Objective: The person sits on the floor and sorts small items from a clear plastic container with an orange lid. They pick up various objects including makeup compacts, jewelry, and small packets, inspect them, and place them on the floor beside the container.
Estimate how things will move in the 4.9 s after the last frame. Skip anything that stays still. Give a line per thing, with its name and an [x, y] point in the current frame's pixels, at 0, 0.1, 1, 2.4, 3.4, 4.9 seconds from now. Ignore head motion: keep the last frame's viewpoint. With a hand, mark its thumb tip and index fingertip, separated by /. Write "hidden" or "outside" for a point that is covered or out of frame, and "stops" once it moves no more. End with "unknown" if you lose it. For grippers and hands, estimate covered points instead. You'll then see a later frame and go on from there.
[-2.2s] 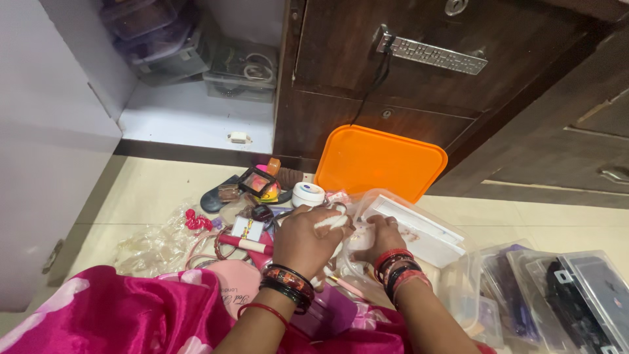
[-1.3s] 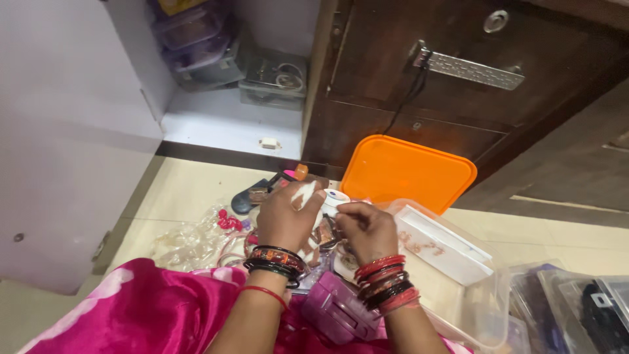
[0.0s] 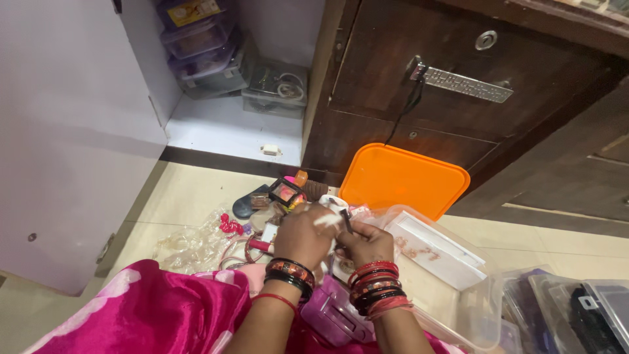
brown and white striped cloth: [327, 222] [336, 230] [335, 235] [304, 282] [305, 276] [382, 307]
small black makeup palette: [346, 220] [356, 222] [392, 286] [394, 282] [394, 282] hidden
silver compact case: hidden hidden hidden [319, 233] [325, 230] [416, 247]
left hand: [335, 224]/[331, 212] [339, 235]/[340, 221] [344, 235]/[339, 223] [323, 243]/[302, 243] [313, 227]/[310, 223] [394, 282]/[383, 270]
right hand: [340, 232]/[343, 227] [351, 233]/[352, 227] [399, 293]/[399, 284] [320, 252]/[313, 248] [323, 236]/[337, 231] [420, 248]/[435, 252]

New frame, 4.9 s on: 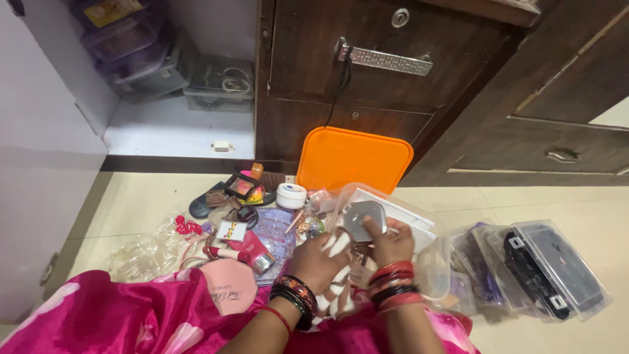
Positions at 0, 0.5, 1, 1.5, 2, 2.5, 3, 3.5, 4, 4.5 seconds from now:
brown and white striped cloth: [337, 280] [347, 285] [330, 272] [274, 249] [258, 233] [249, 221] [271, 245] [286, 258] [328, 292] [355, 285]
silver compact case: [365, 220] [374, 240] stops
white cream jar: [291, 196] [291, 196] [291, 196] [291, 196] [280, 191] [273, 194] [301, 216] [305, 217] [382, 234] [385, 261]
left hand: [344, 255]/[335, 246] [360, 263]/[353, 255] [334, 242]/[339, 222] [276, 212]/[283, 213] [260, 203]/[260, 202] [245, 200]/[241, 202] [288, 211]/[281, 198] [277, 207]/[289, 211] [346, 244]/[348, 262] [372, 258]/[368, 252]
right hand: [368, 220]/[383, 222] [383, 241]/[374, 243] [367, 228]/[366, 225] [295, 240]/[291, 225] [288, 200]/[289, 190] [275, 203]/[277, 192] [300, 216]/[302, 213] [299, 225]/[317, 208] [376, 230]/[391, 219] [384, 269]/[381, 254]

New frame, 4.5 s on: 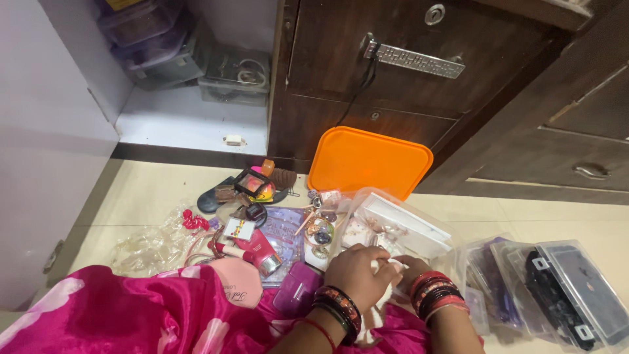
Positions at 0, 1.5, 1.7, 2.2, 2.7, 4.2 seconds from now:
brown and white striped cloth: [378, 300] [307, 303] stops
white cream jar: [397, 266] [390, 280] stops
small metal jewelry piece: hidden [302, 216] [311, 223] [393, 256] hidden hidden
rose gold hair clip: [306, 221] hidden hidden hidden hidden [313, 205]
left hand: [390, 267]/[385, 259] [297, 212]/[296, 210] [309, 214]/[308, 217] [388, 249]/[382, 240] [387, 258]/[381, 251] [308, 196]/[313, 197]
right hand: [395, 275]/[391, 259] [307, 219]/[298, 209] [319, 225]/[317, 216] [391, 269]/[385, 265] [387, 276]/[387, 274] [317, 216]/[319, 204]

